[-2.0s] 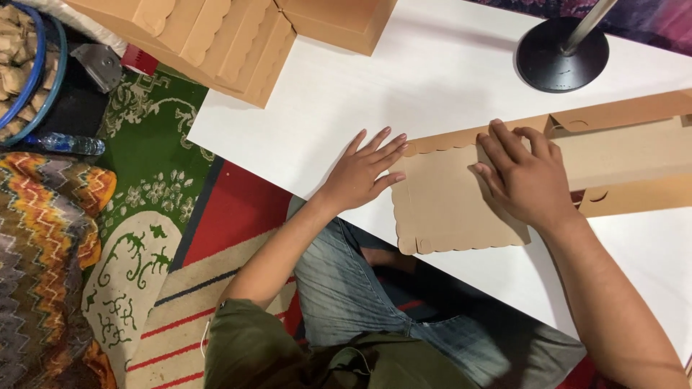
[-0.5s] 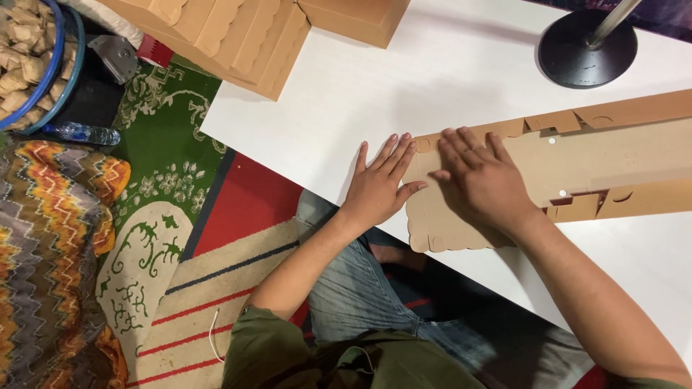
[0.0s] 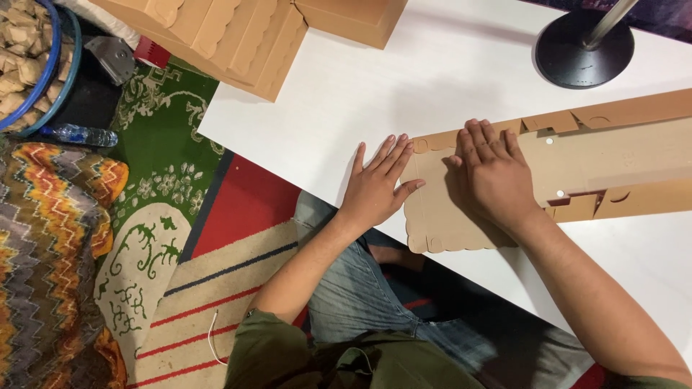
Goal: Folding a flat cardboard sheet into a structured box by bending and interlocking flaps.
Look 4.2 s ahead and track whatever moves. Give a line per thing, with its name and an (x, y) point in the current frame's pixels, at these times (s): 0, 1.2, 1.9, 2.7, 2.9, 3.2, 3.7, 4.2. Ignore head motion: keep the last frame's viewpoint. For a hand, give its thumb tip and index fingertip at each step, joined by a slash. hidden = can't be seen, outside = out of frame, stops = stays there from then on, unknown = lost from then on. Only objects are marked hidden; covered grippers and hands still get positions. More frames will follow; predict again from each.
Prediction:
right hand: (455, 160)/(460, 129) (438, 173)/(441, 142) (449, 162)/(452, 134) (426, 177)/(427, 139) (453, 163)/(465, 130) (441, 166)/(445, 134) (444, 166)/(452, 132) (443, 166)/(451, 133)

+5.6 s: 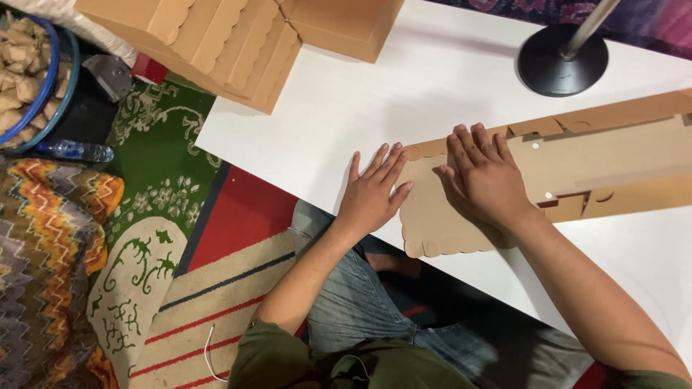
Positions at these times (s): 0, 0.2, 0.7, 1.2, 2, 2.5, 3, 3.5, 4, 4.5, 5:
flat brown cardboard box blank with scalloped lid: (541, 173) (543, 173) (529, 176) (534, 178) (548, 173) (553, 179) (562, 187) (576, 180) (571, 179) stops
left hand: (411, 185)/(404, 155) (411, 187)/(405, 154) (407, 189)/(399, 152) (409, 192)/(400, 155) (426, 189)/(417, 159) (424, 204)/(417, 171) (429, 225)/(421, 190) (427, 204)/(436, 187) (462, 217)/(484, 167) (508, 206)/(528, 151) (495, 169)/(516, 152)
right hand: (442, 169)/(452, 136) (443, 170)/(449, 137) (434, 178)/(441, 145) (451, 169)/(465, 139) (467, 181)/(467, 141) (593, 177)/(629, 144) (570, 170)/(594, 125) (590, 154)/(589, 137) (600, 157)/(603, 133) (598, 155)/(598, 132) (600, 154)/(597, 134)

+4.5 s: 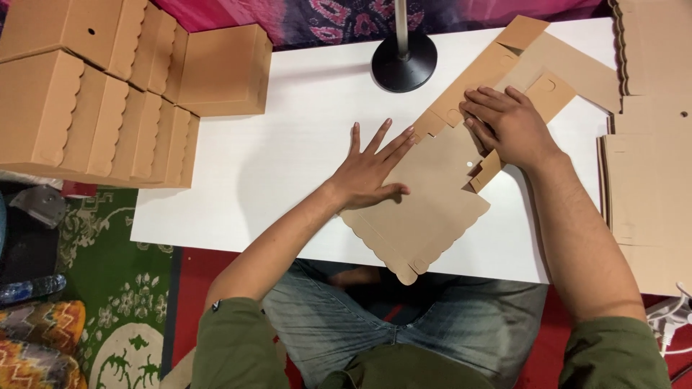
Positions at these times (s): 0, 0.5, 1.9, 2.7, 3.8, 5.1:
left hand: (412, 192)/(414, 140) (391, 165)/(405, 144) (382, 201)/(389, 166) (384, 174)/(399, 155) (351, 211)/(361, 185) (384, 168)/(394, 157)

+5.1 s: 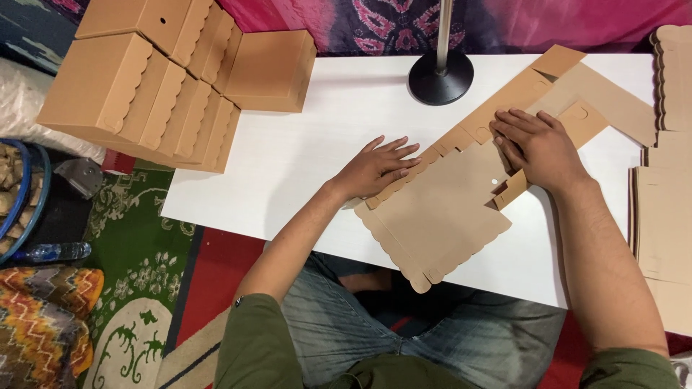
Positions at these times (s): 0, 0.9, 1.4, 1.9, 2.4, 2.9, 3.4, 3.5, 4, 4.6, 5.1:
flat brown cardboard box blank with scalloped lid: (482, 166) (464, 166) (458, 176) (455, 189) (463, 199) (462, 202) (456, 205) stops
left hand: (408, 173)/(419, 164) (361, 212)/(364, 204) (363, 217)/(366, 207) (374, 234)/(358, 217) (378, 267)/(380, 244) (377, 260)/(381, 244) (373, 257)/(384, 250) (371, 258)/(382, 250) (367, 258)/(379, 247) (362, 257)/(378, 249) (362, 255)/(376, 248)
right hand: (497, 142)/(494, 125) (522, 129)/(508, 111) (374, 237)/(367, 205) (384, 253)/(374, 230) (387, 266)/(378, 243) (388, 270)/(382, 242) (393, 276)/(383, 247) (392, 274)/(382, 248) (385, 271)/(374, 245) (389, 264)/(385, 229) (389, 263)/(382, 231)

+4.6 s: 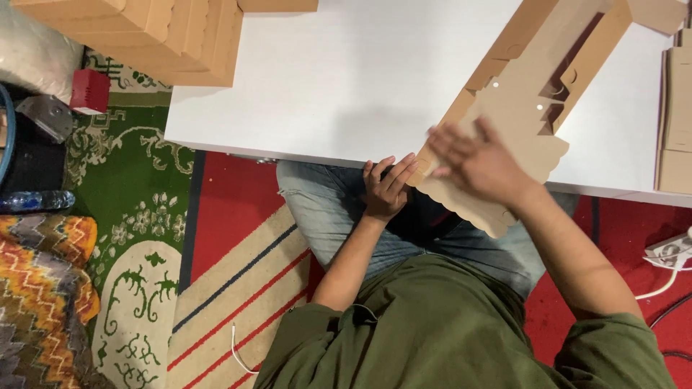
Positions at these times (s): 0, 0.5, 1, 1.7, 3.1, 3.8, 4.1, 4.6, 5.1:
right hand: (434, 175)/(427, 138) (434, 174)/(425, 140) (423, 178)/(410, 157) (436, 151)/(427, 119) (430, 170)/(417, 138) (462, 109)/(465, 89) (454, 113)/(454, 91) (453, 106)/(459, 80) (460, 100)/(455, 92)

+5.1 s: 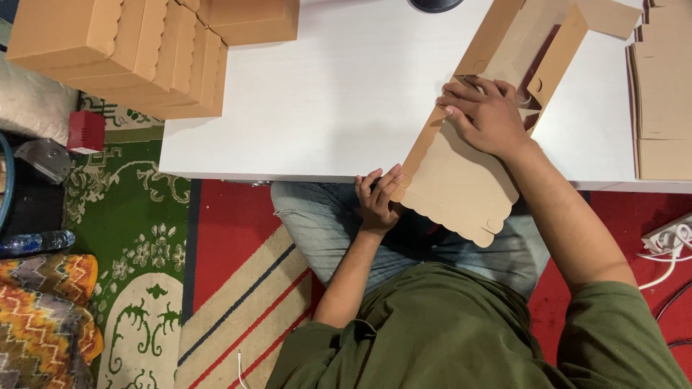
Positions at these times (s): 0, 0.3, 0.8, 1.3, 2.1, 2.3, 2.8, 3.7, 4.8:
left hand: (400, 191)/(408, 174) (404, 190)/(407, 174) (412, 193)/(401, 177) (410, 193)/(407, 175) (409, 187)/(402, 175) (412, 190)/(401, 176) (408, 189)/(402, 177) (414, 194)/(403, 177) (407, 195)/(403, 178)
right hand: (446, 108)/(441, 102) (446, 109)/(439, 101) (449, 110)/(443, 100) (446, 105)/(448, 90) (442, 119)/(440, 105) (438, 128)/(436, 115) (434, 139)/(431, 121) (432, 144)/(428, 127) (433, 152)/(429, 133)

